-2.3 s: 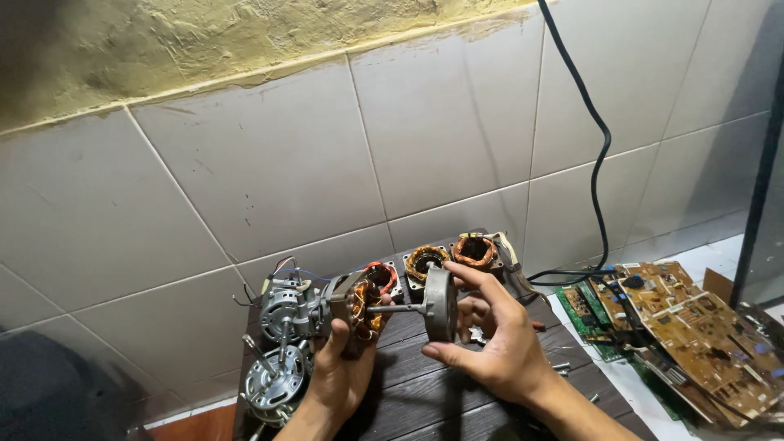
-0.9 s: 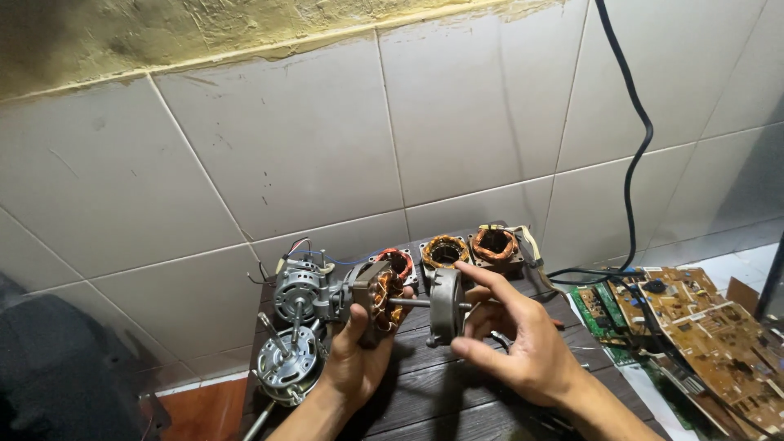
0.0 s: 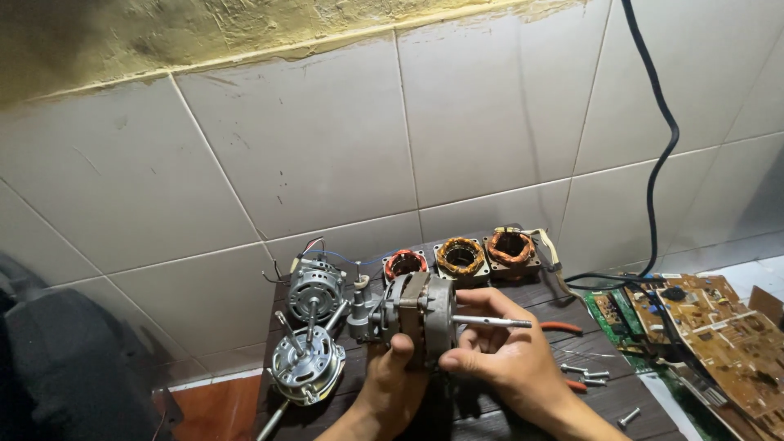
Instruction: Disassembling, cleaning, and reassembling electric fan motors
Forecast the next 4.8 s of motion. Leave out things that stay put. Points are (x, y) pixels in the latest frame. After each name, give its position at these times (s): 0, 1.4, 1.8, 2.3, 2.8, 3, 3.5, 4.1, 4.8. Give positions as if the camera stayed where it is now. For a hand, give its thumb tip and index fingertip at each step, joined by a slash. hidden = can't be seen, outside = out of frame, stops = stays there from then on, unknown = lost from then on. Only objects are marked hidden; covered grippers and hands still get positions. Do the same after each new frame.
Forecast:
fan motor with gearbox and shaft: (407, 316) (396, 311) (456, 354) (452, 340) (458, 308) (455, 309) (453, 328) (427, 320) (429, 318)
grey metal motor end cover: (441, 321) (426, 323) (483, 384) (473, 371) (471, 333) (468, 331) (460, 355) (446, 339) (449, 336)
left hand: (403, 339)/(443, 304) (399, 336)/(440, 322) (452, 406)/(474, 335) (445, 368)/(467, 330) (470, 363)/(437, 269) (467, 364)/(448, 272) (461, 386)/(437, 271) (462, 355)/(414, 286) (462, 358)/(415, 284)
right hand: (442, 360)/(454, 302) (478, 375)/(455, 298) (481, 408)/(445, 314) (473, 382)/(457, 315) (485, 319)/(475, 282) (482, 327)/(474, 283) (443, 367)/(433, 302) (473, 294)/(458, 267) outside

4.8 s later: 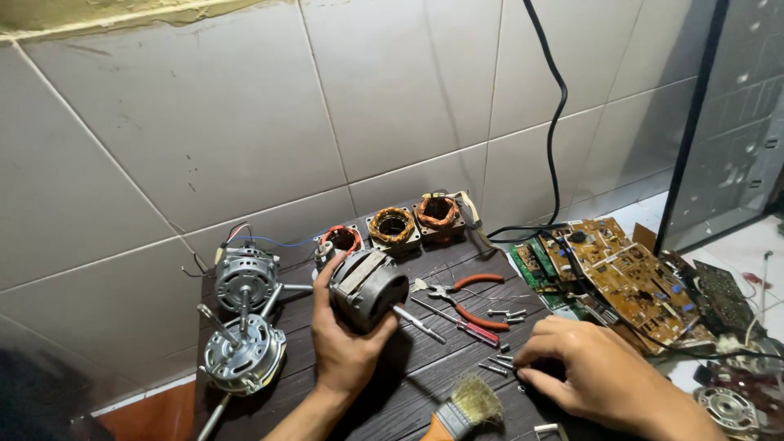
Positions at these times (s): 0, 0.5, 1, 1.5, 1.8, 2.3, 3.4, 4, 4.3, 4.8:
fan motor with gearbox and shaft: (361, 284) (361, 284) (354, 283) (353, 283) (358, 284) (354, 281) (379, 272) (394, 277) stops
grey metal motor end cover: (382, 298) (385, 293) (378, 292) (377, 290) (380, 292) (379, 288) (377, 297) (374, 289) (368, 285) (364, 287)
long steel bolt: (506, 359) (461, 314) (369, 296) (363, 297) (370, 299) (394, 278) (413, 245) (419, 251) (410, 254) (410, 265)
left hand: (396, 316)/(344, 253) (398, 313)/(345, 253) (389, 309)/(336, 251) (392, 303)/(334, 252) (399, 309)/(337, 252) (393, 301)/(335, 250) (382, 322)/(361, 251) (371, 308)/(383, 251) (380, 322)/(377, 256) (390, 316)/(382, 259)
right hand: (520, 375)/(519, 370) (479, 323)/(477, 320) (390, 305)/(385, 300) (382, 305)/(382, 299) (388, 308)/(388, 303) (411, 288)/(411, 282) (424, 244)/(415, 242) (426, 251)/(418, 246) (423, 254)/(417, 254) (427, 265)/(426, 263)

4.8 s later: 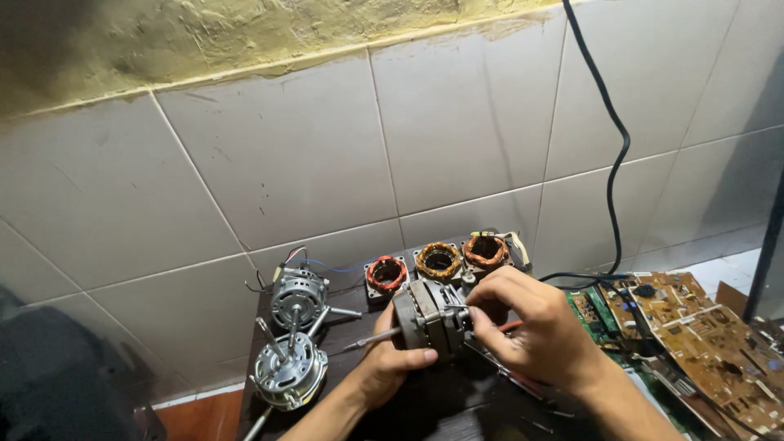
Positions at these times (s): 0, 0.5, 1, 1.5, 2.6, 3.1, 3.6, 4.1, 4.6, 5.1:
fan motor with gearbox and shaft: (432, 317) (434, 320) (428, 324) (429, 324) (426, 320) (434, 317) (443, 315) (445, 316) (446, 318) (452, 313)
grey metal motor end cover: (408, 323) (407, 322) (403, 324) (404, 325) (400, 322) (407, 321) (415, 316) (416, 319) (417, 322) (423, 314)
long steel bolt: (456, 307) (452, 319) (444, 325) (426, 330) (430, 325) (432, 324) (442, 311) (445, 314) (446, 314) (451, 300)
left hand: (432, 356)/(428, 296) (429, 360)/(430, 290) (423, 356)/(428, 292) (421, 359)/(426, 297) (420, 351)/(425, 292) (419, 358)/(411, 288) (432, 339)/(418, 284) (439, 347)/(414, 289) (442, 352)/(417, 289) (419, 342)/(406, 280)
right hand: (473, 310)/(473, 307) (472, 320)/(467, 316) (466, 320)/(464, 313) (444, 332)/(439, 318) (451, 334)/(456, 276) (439, 354)/(444, 284) (443, 344)/(449, 281) (446, 346)/(452, 281) (451, 347)/(457, 284) (455, 335)/(465, 276)

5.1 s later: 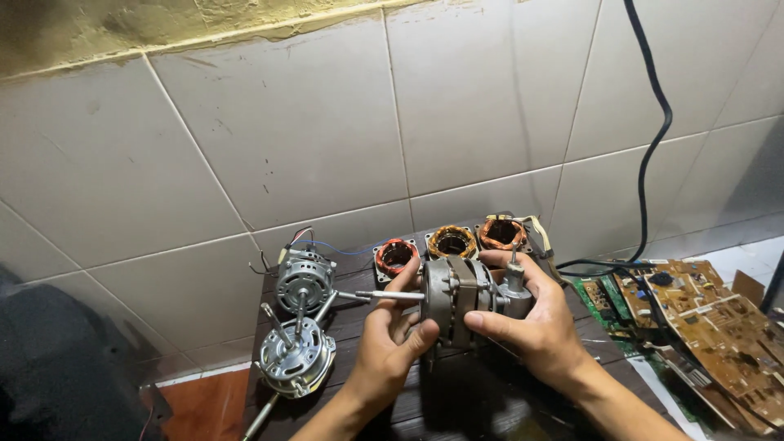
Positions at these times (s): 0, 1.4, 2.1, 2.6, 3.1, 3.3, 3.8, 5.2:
fan motor with gearbox and shaft: (468, 296) (475, 300) (465, 312) stops
grey metal motor end cover: (437, 296) (444, 296) (434, 314) stops
long steel bolt: (467, 283) (478, 277) (463, 299) (473, 309) (469, 313) stops
left hand: (434, 326)/(418, 261) (478, 351)/(432, 266) (479, 351)/(442, 270) (453, 336)/(438, 268) (451, 335)/(429, 271) (446, 335)/(429, 271) (450, 337)/(428, 271) (453, 339)/(437, 276)
right hand: (471, 319)/(481, 258) (488, 309)/(491, 261) (469, 339)/(468, 263) (480, 341)/(470, 265) (470, 349)/(467, 273) (469, 350)/(468, 273) (466, 350)/(468, 280) (469, 348)/(468, 279)

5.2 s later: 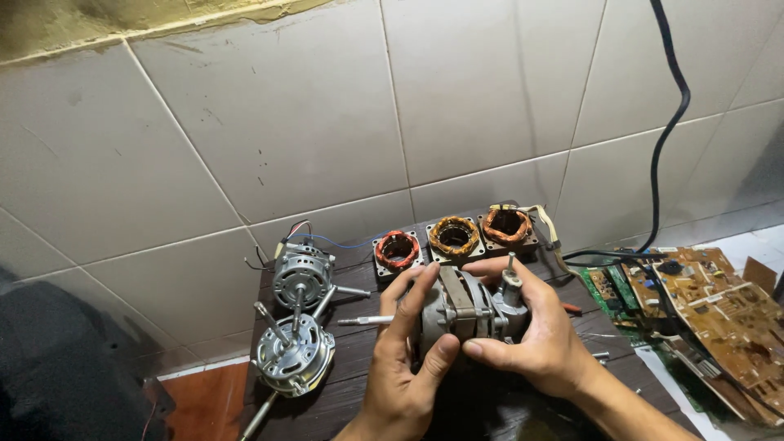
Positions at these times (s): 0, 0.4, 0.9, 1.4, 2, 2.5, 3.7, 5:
fan motor with gearbox and shaft: (464, 306) (459, 308) (461, 310) (459, 311) (462, 308) (460, 310) (443, 314) (432, 314)
grey metal motor end cover: (434, 314) (428, 313) (430, 315) (429, 317) (430, 314) (428, 317) (412, 327) (401, 326)
long steel bolt: (467, 314) (462, 316) (463, 320) (462, 321) (465, 317) (463, 328) (443, 325) (432, 327)
left hand: (451, 337)/(434, 270) (439, 336)/(427, 273) (445, 337)/(431, 273) (446, 341)/(427, 272) (450, 337)/(424, 262) (448, 347)/(423, 265) (435, 342)/(420, 299) (433, 343)/(412, 301)
right hand: (468, 345)/(467, 273) (466, 348)/(466, 272) (468, 351)/(468, 274) (466, 352)/(464, 276) (470, 349)/(473, 273) (465, 356)/(472, 274) (455, 351)/(457, 277) (457, 332)/(452, 321)

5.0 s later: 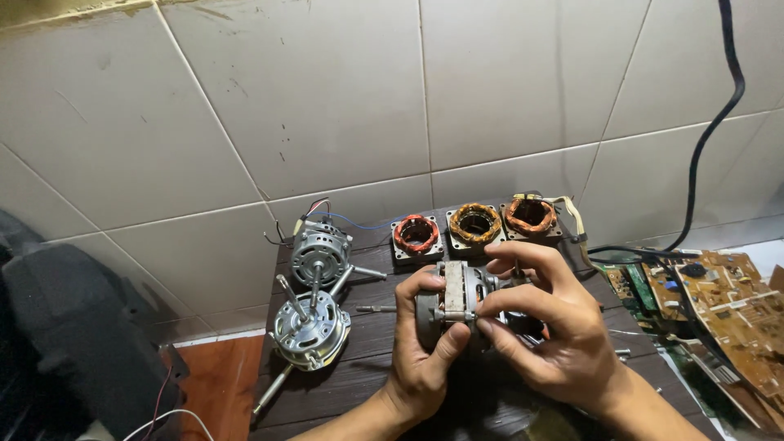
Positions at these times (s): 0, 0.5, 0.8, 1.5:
fan motor with gearbox and shaft: (461, 303) (458, 301) (451, 295) (402, 266)
long steel bolt: (459, 316) (457, 312) (443, 303) hidden
left hand: (461, 332)/(439, 288) (456, 325)/(437, 285) (445, 315)/(427, 279) outside
right hand: (487, 323)/(483, 311) (507, 305)/(486, 285) (727, 212)/(740, 204) outside

